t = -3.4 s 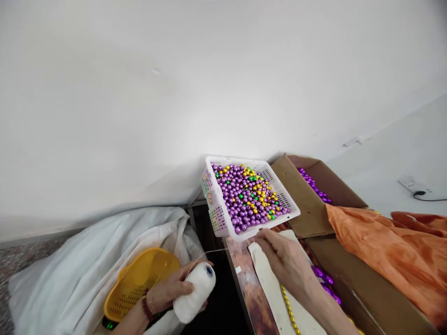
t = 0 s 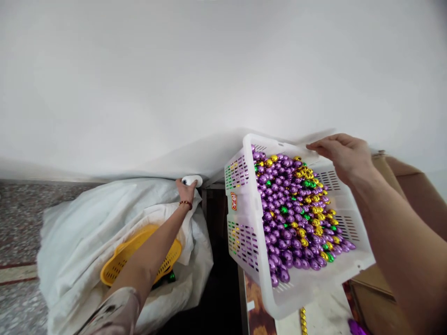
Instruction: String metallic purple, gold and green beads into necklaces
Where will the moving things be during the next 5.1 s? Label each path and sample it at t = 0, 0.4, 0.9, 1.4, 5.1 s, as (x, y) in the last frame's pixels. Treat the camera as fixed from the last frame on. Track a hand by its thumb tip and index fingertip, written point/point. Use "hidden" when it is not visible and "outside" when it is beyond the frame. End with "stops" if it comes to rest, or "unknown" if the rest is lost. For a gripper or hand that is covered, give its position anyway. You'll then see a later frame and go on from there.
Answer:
white thread spool: (192, 181) (195, 179) (196, 188) (149, 187) hidden
left hand: (196, 180)/(185, 179) (195, 178)/(186, 180) (194, 185)/(187, 186) (135, 180)/(138, 181) (220, 189)/(217, 186)
right hand: (316, 144)/(318, 144) (312, 146)/(310, 147) (316, 145)/(315, 146) (323, 112)/(320, 116) unknown

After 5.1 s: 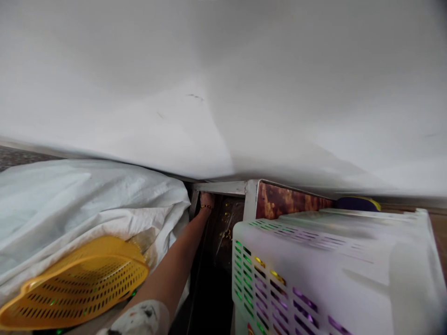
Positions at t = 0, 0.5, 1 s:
left hand: (215, 192)/(212, 188) (210, 185)/(210, 185) (196, 217)/(199, 212)

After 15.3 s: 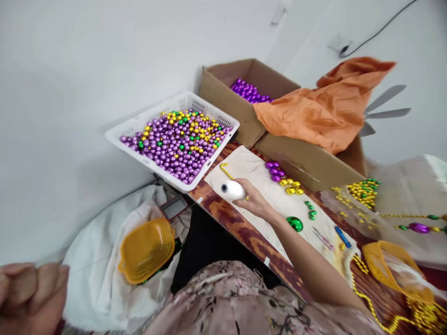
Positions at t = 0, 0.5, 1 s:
white thread spool: (231, 191) (197, 235) (175, 204)
right hand: (235, 202)/(230, 182) (195, 250)/(190, 224) (174, 215)/(176, 198)

